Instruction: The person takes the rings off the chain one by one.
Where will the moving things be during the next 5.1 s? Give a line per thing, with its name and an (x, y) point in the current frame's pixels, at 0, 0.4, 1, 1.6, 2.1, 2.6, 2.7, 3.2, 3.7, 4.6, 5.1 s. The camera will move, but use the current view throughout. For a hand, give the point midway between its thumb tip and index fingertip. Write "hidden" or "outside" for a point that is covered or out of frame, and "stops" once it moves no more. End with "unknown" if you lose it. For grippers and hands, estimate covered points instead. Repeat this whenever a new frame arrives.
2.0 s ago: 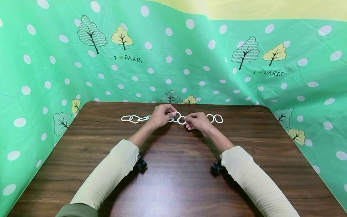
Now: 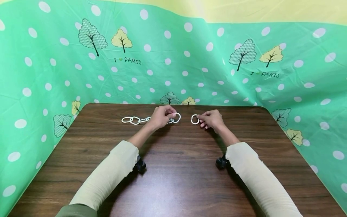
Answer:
white plastic ring chain: (147, 120) (147, 119) (148, 120) (148, 120) (147, 121) (162, 121) (162, 121) (165, 125) (166, 126) (162, 127) (161, 127)
white plastic ring: (176, 118) (176, 118) (176, 117) (177, 118) (179, 118) (180, 118) (180, 118) (180, 115) (177, 114) (186, 113) (189, 118)
left hand: (181, 114) (181, 114) (182, 114) (183, 116) (180, 117) (175, 125) (175, 125) (178, 120) (180, 119) (177, 119) (176, 119)
right hand: (204, 118) (204, 116) (193, 116) (184, 117) (186, 116) (188, 116) (188, 117) (188, 116) (184, 117) (195, 115) (198, 117)

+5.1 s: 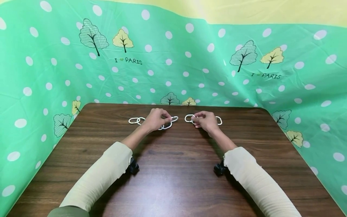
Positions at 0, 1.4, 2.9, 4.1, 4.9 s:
white plastic ring: (190, 118) (182, 121) stops
right hand: (198, 118) (184, 118) (183, 117) (181, 119) (181, 120)

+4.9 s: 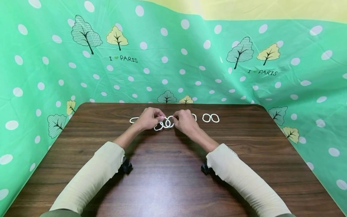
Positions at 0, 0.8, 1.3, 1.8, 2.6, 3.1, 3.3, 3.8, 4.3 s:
white plastic ring: (171, 122) (171, 122) (174, 122) (184, 123) (200, 123) (211, 122) (216, 122) (224, 121) (225, 120)
right hand: (178, 118) (179, 121) (182, 121) (191, 120) (207, 120) (219, 119) (224, 118) (232, 117) (234, 117)

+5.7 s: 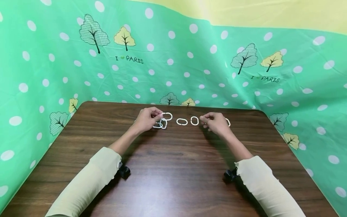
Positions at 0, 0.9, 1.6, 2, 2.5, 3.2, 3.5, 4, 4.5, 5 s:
white plastic ring: (167, 116) (168, 118) (167, 116) (168, 116) (167, 121) (166, 123) (170, 123) stops
right hand: (206, 119) (174, 123) (174, 119) (174, 118) (171, 122) (172, 124) (175, 123) (180, 121) (179, 121) (171, 116)

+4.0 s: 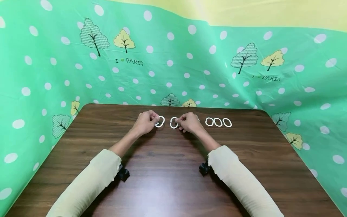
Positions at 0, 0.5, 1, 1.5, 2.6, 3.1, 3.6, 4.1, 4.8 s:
white plastic ring chain: (158, 123) (158, 124) (159, 125) (158, 126) (152, 126) stops
left hand: (163, 118) (164, 119) (166, 119) (167, 120) (161, 126) (160, 122) stops
right hand: (181, 122) (180, 122) (171, 117) (169, 119) (170, 122) (170, 123) (171, 119) (171, 119) (166, 124)

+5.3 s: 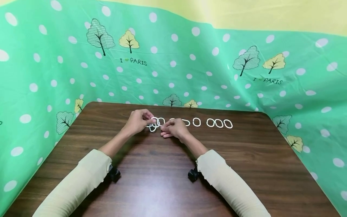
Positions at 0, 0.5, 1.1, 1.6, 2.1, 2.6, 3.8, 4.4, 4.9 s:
white plastic ring chain: (153, 125) (155, 125) (155, 125) (153, 128) (154, 124) (153, 123) (154, 125) (150, 119) (148, 118)
white plastic ring: (155, 122) (157, 122) (157, 123) (159, 123) (160, 121) (159, 126) (158, 129) (156, 129) (154, 126)
left hand: (159, 120) (160, 121) (161, 126) (160, 127) (158, 123) (158, 120) (160, 121) (155, 113) (151, 113)

